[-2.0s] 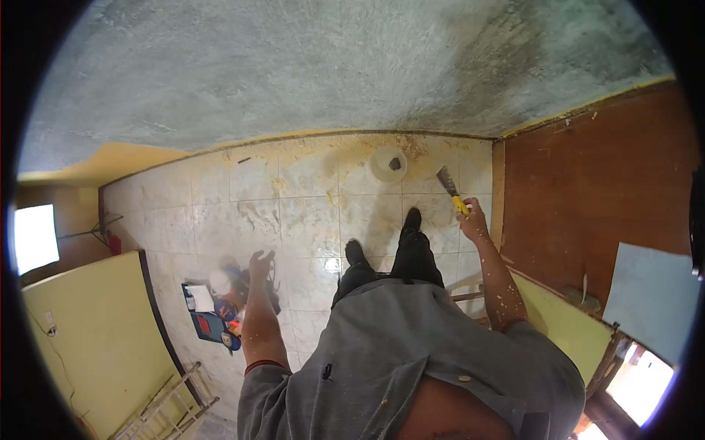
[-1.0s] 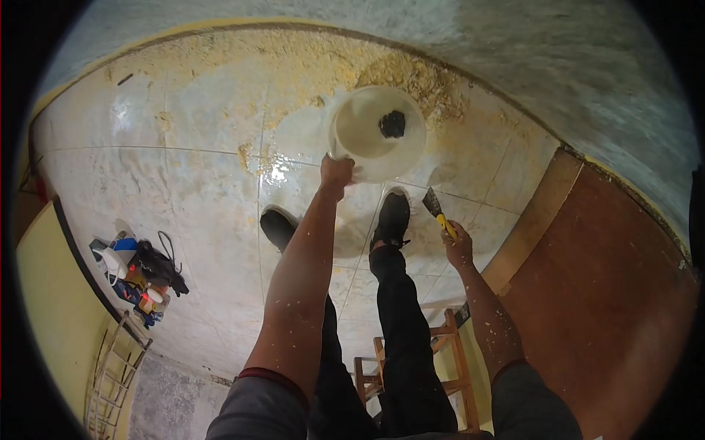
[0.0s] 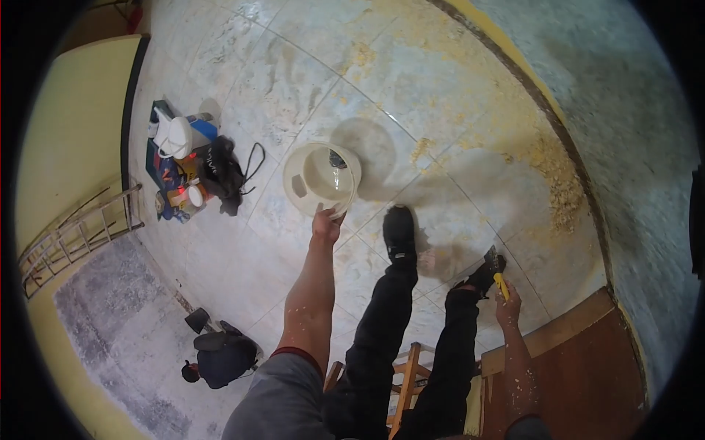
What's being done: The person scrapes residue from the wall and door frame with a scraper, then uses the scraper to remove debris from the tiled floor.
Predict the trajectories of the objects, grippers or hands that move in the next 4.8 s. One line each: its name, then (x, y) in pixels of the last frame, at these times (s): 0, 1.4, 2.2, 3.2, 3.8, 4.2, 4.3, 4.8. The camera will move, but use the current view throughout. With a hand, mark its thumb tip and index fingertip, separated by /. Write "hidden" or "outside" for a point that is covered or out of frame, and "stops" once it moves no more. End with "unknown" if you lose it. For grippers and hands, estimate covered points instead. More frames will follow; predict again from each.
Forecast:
yellow-handled scraper: (498, 275) (437, 432) outside outside outside outside outside outside
left hand: (334, 208)/(323, 200) (235, 369)/(234, 352) (218, 395)/(215, 375) (235, 372)/(240, 356) (192, 383)/(193, 368) unknown
right hand: (498, 291)/(503, 282) outside/(436, 439) outside outside outside outside outside outside

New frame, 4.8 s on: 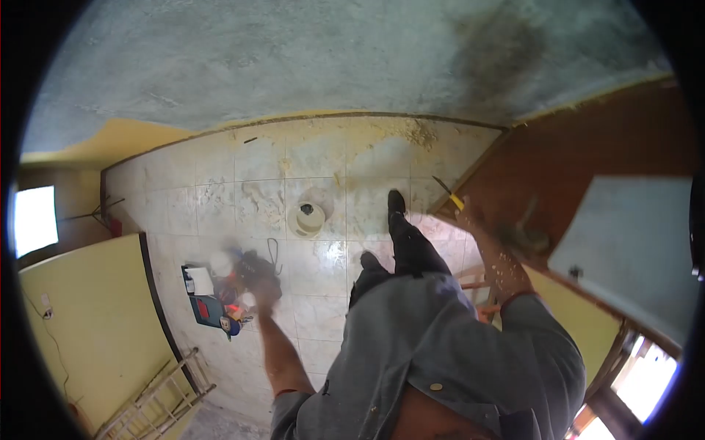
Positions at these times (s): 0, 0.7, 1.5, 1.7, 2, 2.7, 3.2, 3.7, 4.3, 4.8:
yellow-handled scraper: (451, 195) (350, 189) (336, 158) (346, 141) (371, 184) (491, 152) (504, 131) (497, 135) (497, 143) (486, 173)
brown wooden door: (584, 192) (526, 235) stops
left hand: (266, 283)/(270, 286) (312, 233)/(309, 234) (322, 227)/(321, 240) (323, 233)/(325, 239) (320, 207)/(320, 209) (417, 182)/(414, 182) (476, 178)/(473, 176) (473, 178)/(470, 177) (469, 181)/(465, 181) (469, 185)/(465, 185)
right hand: (455, 210)/(463, 200) (357, 186)/(356, 186) (340, 156)/(341, 153) (353, 143)/(352, 139) (374, 188)/(378, 183) (489, 156)/(492, 152) (505, 135)/(504, 136) (492, 139)/(493, 137) (488, 146)/(491, 144) (483, 178)/(486, 176)

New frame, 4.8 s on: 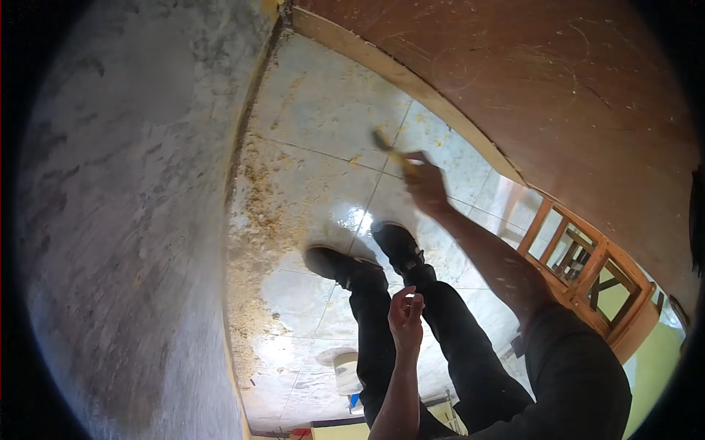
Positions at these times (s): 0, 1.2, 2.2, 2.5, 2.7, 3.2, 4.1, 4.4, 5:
yellow-handled scraper: (394, 153) (386, 139) (370, 87) (313, 183) (329, 230) (440, 317) (527, 395) (545, 411) outside
left hand: (420, 296)/(415, 289) (431, 293)/(423, 286) (428, 290)/(416, 282) (421, 293)/(411, 285) (403, 324)/(399, 317) (362, 417)/(363, 417) outside outside outside
right hand: (406, 180)/(405, 164) (371, 163)/(375, 160) (367, 116)/(369, 105) (327, 197)/(315, 176) (345, 242)/(337, 219) (448, 329)/(453, 311) (566, 401)/(576, 394) (549, 416)/(557, 403) outside/(503, 439)

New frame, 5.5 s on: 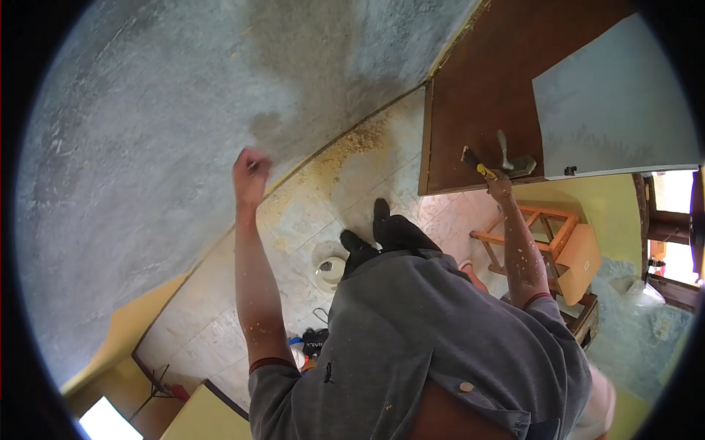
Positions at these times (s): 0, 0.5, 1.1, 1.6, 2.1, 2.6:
yellow-handled scraper: (478, 166) (467, 166) (418, 129) (414, 160) (323, 193) (262, 221)
left hand: (268, 167)/(262, 164) (183, 320)/(175, 324) (351, 293)/(348, 296) (367, 307)/(363, 310) (290, 359)/(290, 360) (327, 329)/(325, 328)
right hand: (485, 174)/(485, 172) (472, 172)/(475, 169) (431, 136)/(429, 137) (424, 162)/(429, 156) (334, 198)/(335, 188) (270, 223)/(270, 218)

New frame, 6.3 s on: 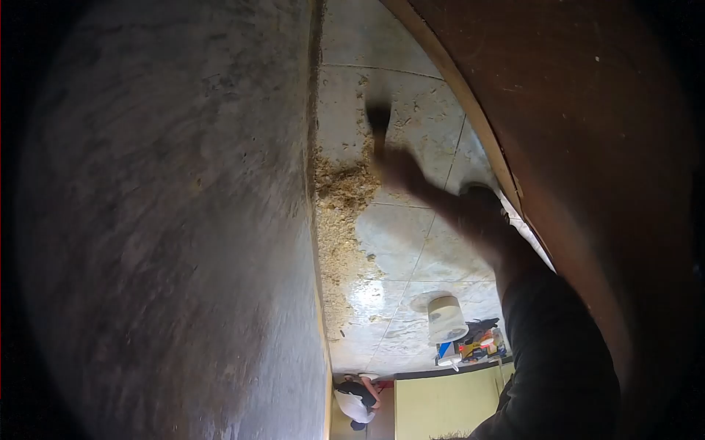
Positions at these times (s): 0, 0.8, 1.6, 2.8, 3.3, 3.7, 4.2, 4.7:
yellow-handled scraper: hidden (371, 203) (428, 111) (453, 145) (430, 219) (403, 288) (507, 257) (587, 227)
brown wooden door: (584, 154) (584, 154) (584, 154) (584, 154) (584, 154) (584, 154) (679, 173) hidden

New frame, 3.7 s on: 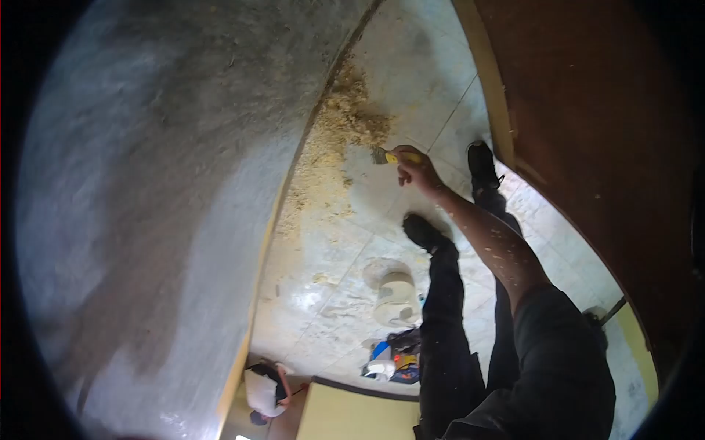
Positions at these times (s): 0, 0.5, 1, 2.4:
yellow-handled scraper: (391, 157) (502, 149) (572, 193) (461, 71)
brown wooden door: (600, 143) (647, 115) (648, 89) (621, 45)
left hand: (163, 381)/(125, 379) (466, 299)/(447, 278) (607, 162)/(607, 172) (454, 228)/(444, 224)
right hand: (410, 152)/(402, 154) (525, 148)/(515, 147) (581, 188)/(584, 177) (465, 88)/(465, 77)

